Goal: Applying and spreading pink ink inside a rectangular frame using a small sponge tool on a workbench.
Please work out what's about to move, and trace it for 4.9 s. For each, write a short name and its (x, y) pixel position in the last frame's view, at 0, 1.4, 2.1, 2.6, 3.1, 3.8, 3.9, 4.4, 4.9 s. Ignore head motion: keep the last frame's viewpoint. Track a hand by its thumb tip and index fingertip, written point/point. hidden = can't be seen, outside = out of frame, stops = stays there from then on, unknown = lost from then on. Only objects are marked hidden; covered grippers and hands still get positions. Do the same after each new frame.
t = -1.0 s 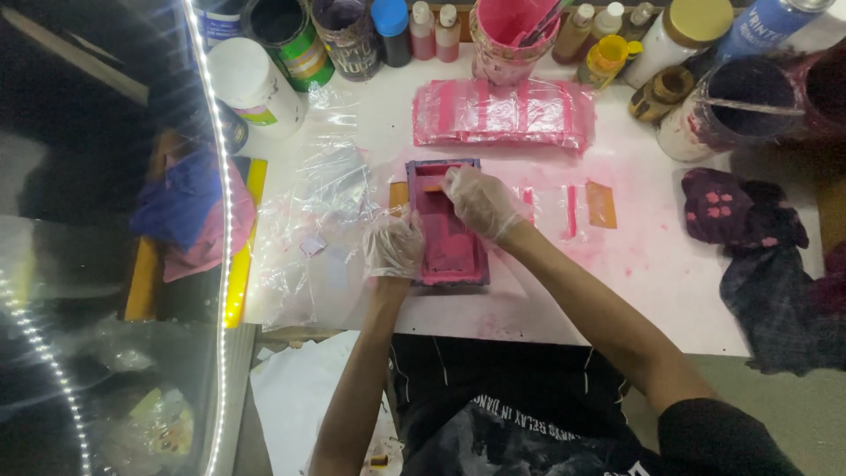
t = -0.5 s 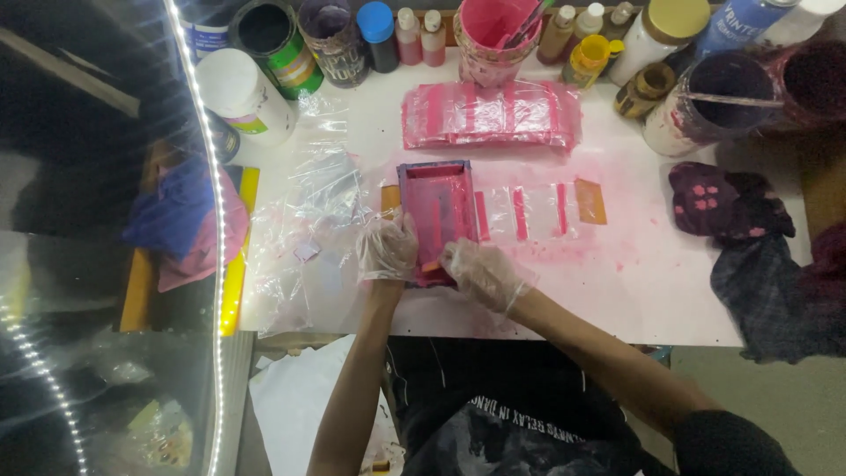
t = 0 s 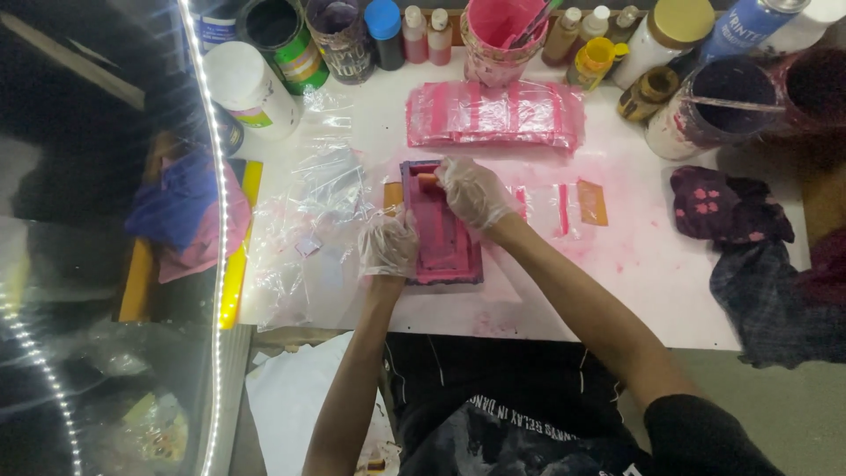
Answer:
small rectangular screen-printing frame with pink ink: (442, 223) (445, 224) (444, 219) (444, 221) (444, 227) (440, 226) (439, 225) (379, 241) (520, 291)
small orange squeegee: (430, 178) (437, 175) (441, 267) (436, 163) (632, 265) stops
left hand: (413, 216)/(405, 215) (416, 213)/(406, 217) (412, 206)/(408, 219) (411, 209)/(409, 225) (414, 209)/(405, 208) (424, 206)/(396, 212) (418, 209)/(392, 212) (355, 227)/(343, 217) (506, 262)/(500, 254)
right hand: (441, 179)/(445, 179) (447, 177)/(446, 171) (447, 271)/(456, 278) (456, 157)/(439, 152) (452, 156)/(455, 141) (554, 180)/(550, 143) (534, 190)/(540, 158) (516, 191)/(545, 144) (673, 171)/(627, 162)

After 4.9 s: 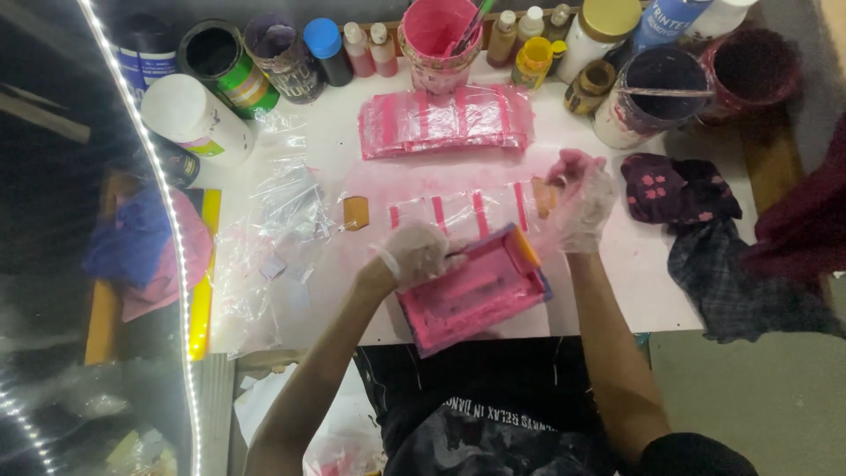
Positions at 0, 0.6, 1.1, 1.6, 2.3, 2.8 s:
clear plastic sheet with pink stripes: (459, 216) (459, 216) (459, 216) (464, 209) (464, 213) (457, 139)
left hand: (460, 262)/(456, 255) (472, 269)/(462, 240) (398, 222)/(394, 218) (388, 213)/(385, 204) (389, 223)/(391, 225) (369, 139)/(360, 120)
right hand: (604, 158)/(563, 153) (601, 184)/(590, 198) (559, 184)/(557, 181) (536, 188)/(541, 190) (541, 192)/(545, 186) (546, 127)/(547, 114)

